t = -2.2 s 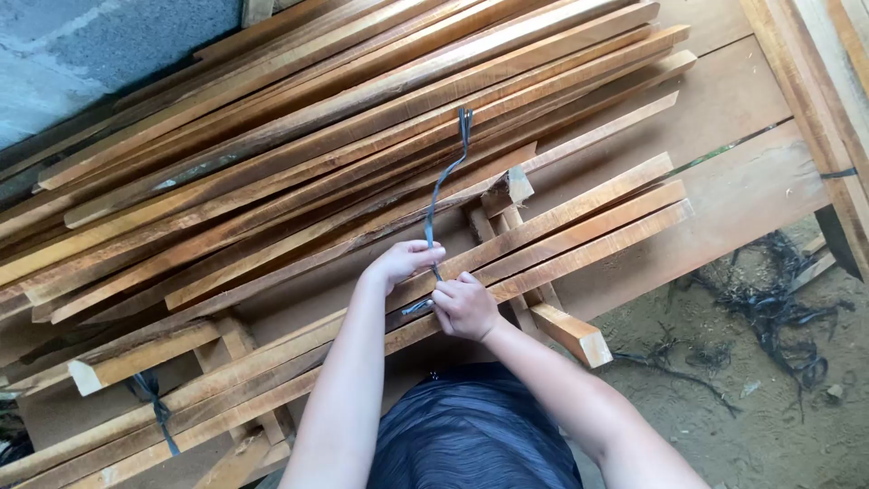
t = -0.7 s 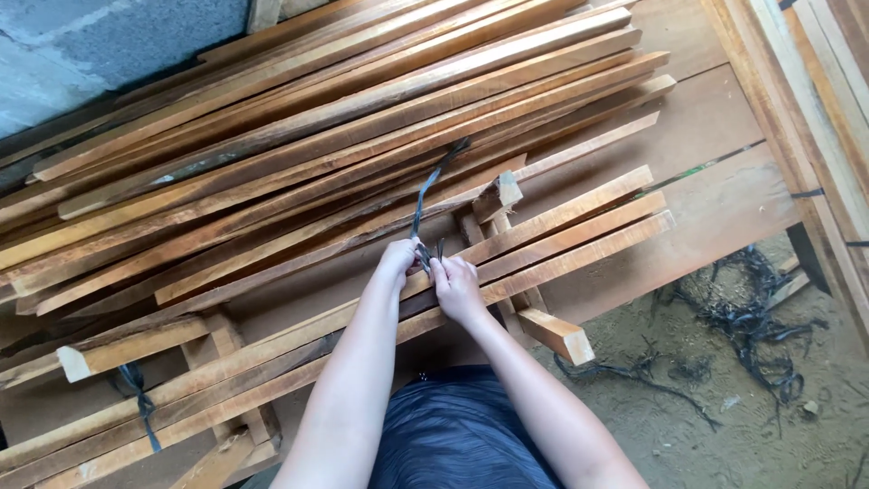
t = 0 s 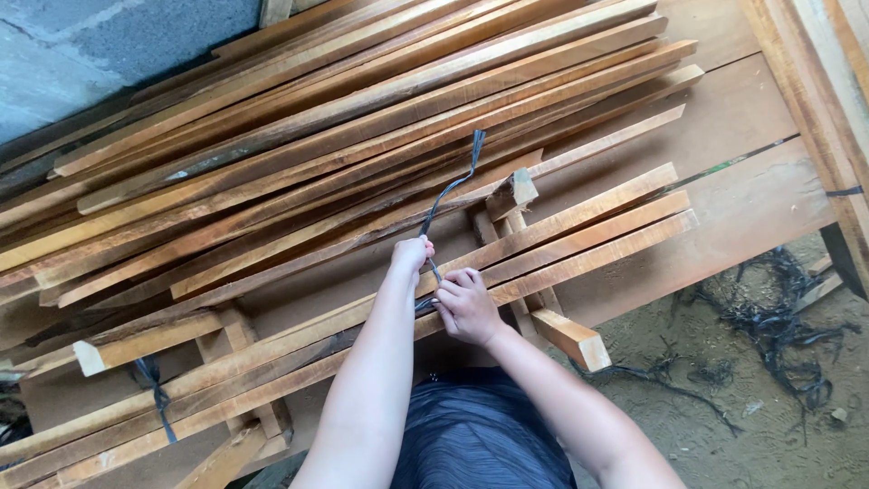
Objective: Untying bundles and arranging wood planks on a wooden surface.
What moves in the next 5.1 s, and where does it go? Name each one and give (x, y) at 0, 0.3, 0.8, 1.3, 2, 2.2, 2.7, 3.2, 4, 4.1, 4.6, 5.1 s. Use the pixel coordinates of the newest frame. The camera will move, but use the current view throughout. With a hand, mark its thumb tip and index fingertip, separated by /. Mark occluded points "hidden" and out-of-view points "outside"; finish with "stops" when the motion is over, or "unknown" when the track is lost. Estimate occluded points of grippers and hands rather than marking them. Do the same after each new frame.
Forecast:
dark plastic tying strap: (433, 266) (433, 268) (436, 268) (433, 265) (428, 253) (427, 255) (433, 252) (441, 253) (443, 257) (444, 255) (438, 253) (442, 245)
left hand: (424, 238)/(433, 247) (424, 240)/(433, 248) (426, 238)/(435, 247) (425, 239)/(434, 247) (416, 232)/(427, 241) (409, 235)/(420, 240) (425, 260)/(444, 238) (420, 261)/(426, 258) (435, 262)/(437, 258) (435, 263)/(437, 258) (434, 256)/(432, 245) (440, 239)/(438, 237)
right hand: (431, 300)/(440, 304) (434, 293)/(441, 298) (441, 283)/(446, 273) (437, 288)/(450, 296) (432, 265)/(437, 277) (440, 249)/(434, 253) (435, 257)/(431, 265) (437, 252)/(435, 263) (443, 267)/(433, 254) (443, 268)/(442, 250) (441, 262)/(434, 257) (436, 262)/(435, 257)

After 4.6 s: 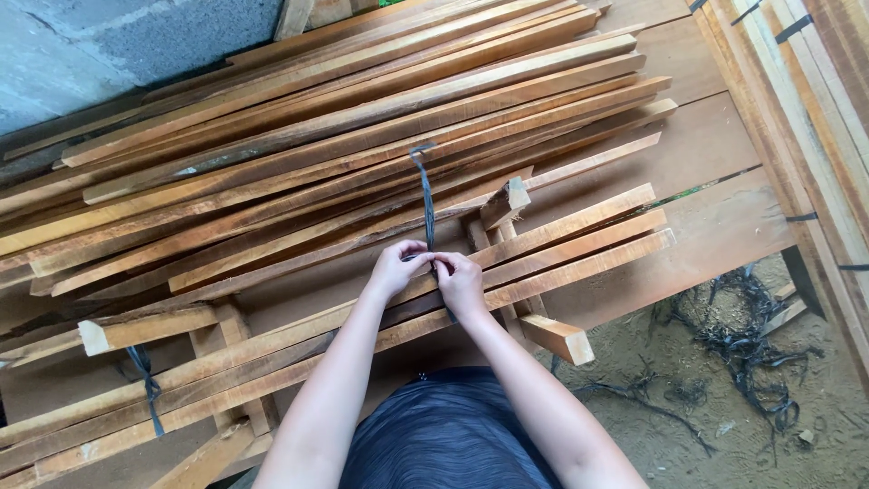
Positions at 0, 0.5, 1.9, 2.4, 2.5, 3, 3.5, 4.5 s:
left hand: (429, 258)/(428, 247) (436, 241)/(434, 240) (430, 252)/(430, 269) (433, 250)/(430, 265) (432, 249)/(428, 264) (412, 237)/(409, 257) (431, 254)/(432, 259) (435, 262)/(433, 263)

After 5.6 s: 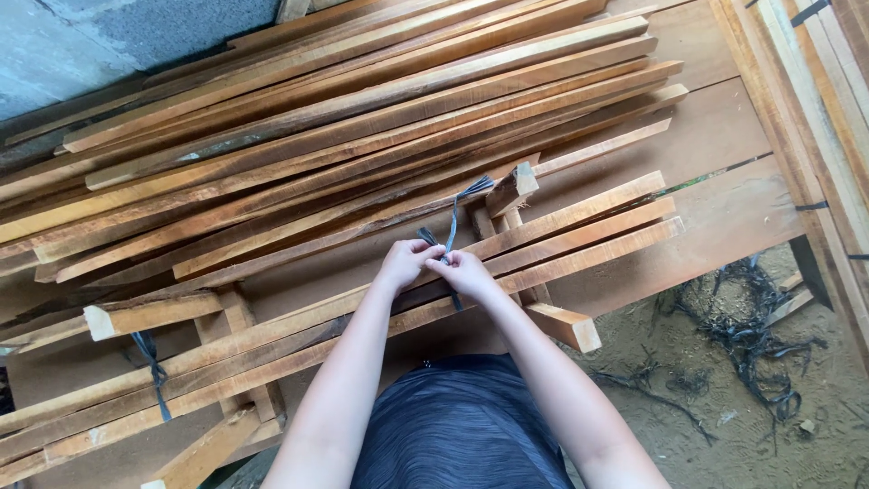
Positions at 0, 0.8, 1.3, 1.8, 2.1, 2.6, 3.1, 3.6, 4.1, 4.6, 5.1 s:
dark plastic tying strap: (447, 255) (439, 245) (436, 260) (442, 260) (440, 251) (437, 259) (438, 254) (437, 259) (438, 268) (458, 271) (458, 271)
left hand: (443, 251)/(439, 256) (438, 229)/(435, 249) (426, 229)/(434, 239) (432, 219)/(442, 228) (423, 220)/(435, 227) (426, 220)/(436, 229) (429, 218)/(438, 229) (428, 216)/(439, 227) (408, 267)/(408, 267) (404, 265)/(406, 272) (463, 276)/(440, 268)
right hand: (430, 264)/(442, 273) (444, 253)/(452, 262) (440, 284)/(450, 290) (453, 272)/(452, 273) (446, 256)/(441, 260) (448, 270)/(442, 283) (441, 268)/(437, 278) (441, 280)/(435, 281) (436, 257)/(442, 246) (429, 276)/(437, 259) (444, 312)/(460, 324)

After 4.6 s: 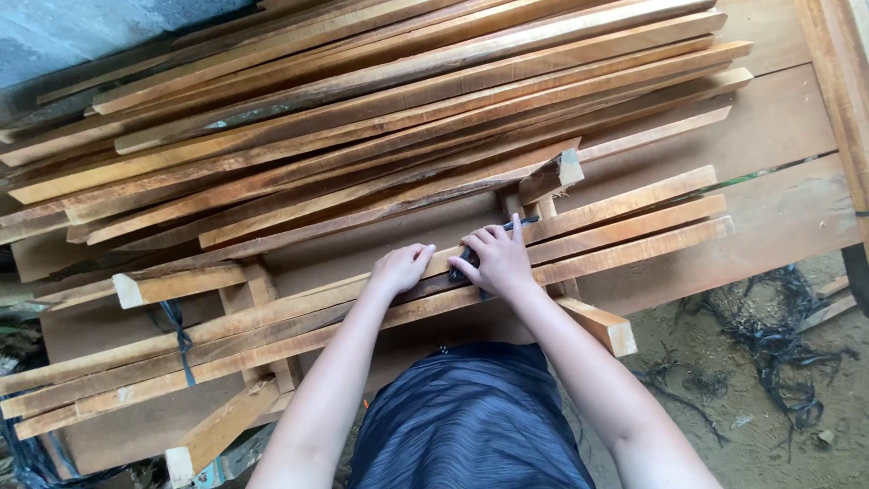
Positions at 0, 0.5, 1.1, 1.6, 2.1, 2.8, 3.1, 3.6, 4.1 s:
tied bundle of wooden slats: (369, 302) (370, 302) (377, 297) (369, 301) (363, 310) (362, 322) (360, 322) (358, 328) (364, 333)
left hand: (429, 248)/(430, 255) (490, 262)/(465, 252) (508, 237)/(479, 243) (417, 250)/(405, 235) (402, 300)/(378, 280) (393, 327)/(369, 286) (386, 332)/(365, 285) (379, 337)/(359, 293) (380, 348)/(364, 306)
right hand: (454, 260)/(464, 243) (467, 297)/(480, 311) (476, 274)/(479, 286) (454, 295)/(460, 314) (416, 304)/(435, 268) (421, 326)/(429, 269) (421, 331)/(436, 271) (428, 329)/(431, 278) (437, 341)/(435, 287)

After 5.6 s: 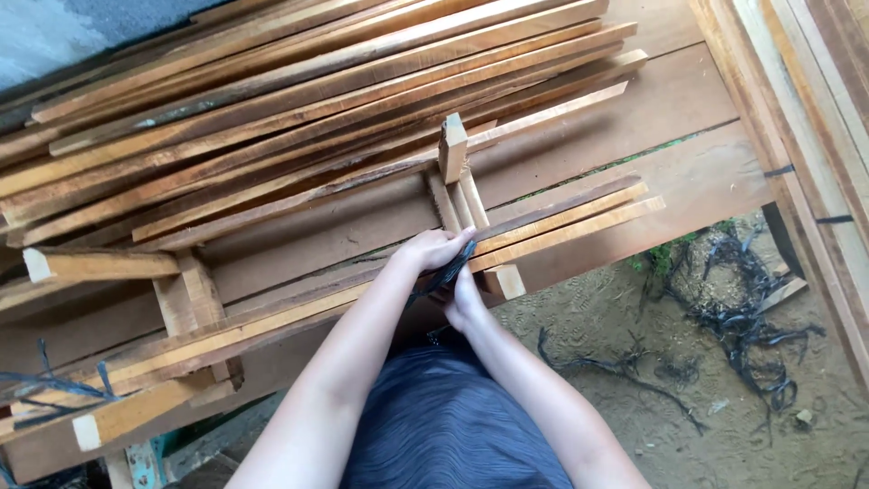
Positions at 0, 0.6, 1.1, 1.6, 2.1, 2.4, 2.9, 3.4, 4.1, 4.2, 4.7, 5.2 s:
tied bundle of wooden slats: (333, 304) (321, 319) (228, 349) (241, 331) (239, 337) (250, 343) (288, 341) (278, 319) (280, 324) (282, 323) (288, 327) (292, 313)
dark plastic tying strap: (455, 268) (452, 294) (361, 297) stops
left hand: (475, 228)/(461, 251) (438, 269)/(440, 261) (196, 363)/(233, 372) (153, 336)/(215, 330) (205, 367)/(231, 370) (232, 316)/(236, 300) (288, 345)/(285, 326) (287, 343)/(259, 297) (298, 356)/(271, 292) (298, 355)/(272, 292) (311, 348)/(278, 298) (402, 300)/(384, 242)
right hand: (463, 242)/(443, 260) (433, 291)/(425, 312) (226, 360)/(230, 323) (178, 348)/(222, 329) (223, 311)/(246, 291) (299, 315)/(334, 288) (320, 322)/(342, 304) (310, 334)/(316, 272) (334, 341)/(316, 276) (337, 340)/(319, 275) (329, 330)/(325, 304) (437, 252)/(423, 268)

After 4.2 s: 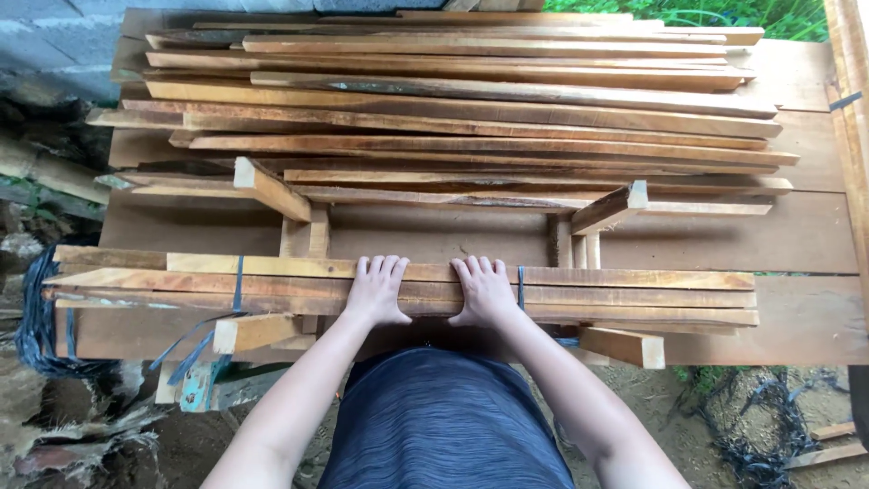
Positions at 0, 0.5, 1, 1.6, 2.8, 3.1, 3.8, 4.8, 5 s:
tied bundle of wooden slats: (401, 291) (407, 296) (416, 285) (413, 286) (382, 293) (386, 292) (385, 315) (407, 298) (414, 295)
left hand: (404, 324)/(404, 260) (427, 322)/(410, 267) (526, 308)/(514, 251) (529, 309)/(522, 261) (370, 272)/(381, 297) (376, 286)/(393, 297) (386, 345)/(385, 342) (581, 320)/(563, 283) (599, 299)/(572, 284)
right hand: (453, 323)/(456, 259) (465, 310)/(470, 285) (582, 275)/(545, 287) (576, 275)/(549, 293) (394, 292)/(424, 279) (396, 297)/(426, 278) (414, 334)/(424, 290) (602, 291)/(558, 292) (603, 281)/(560, 289)

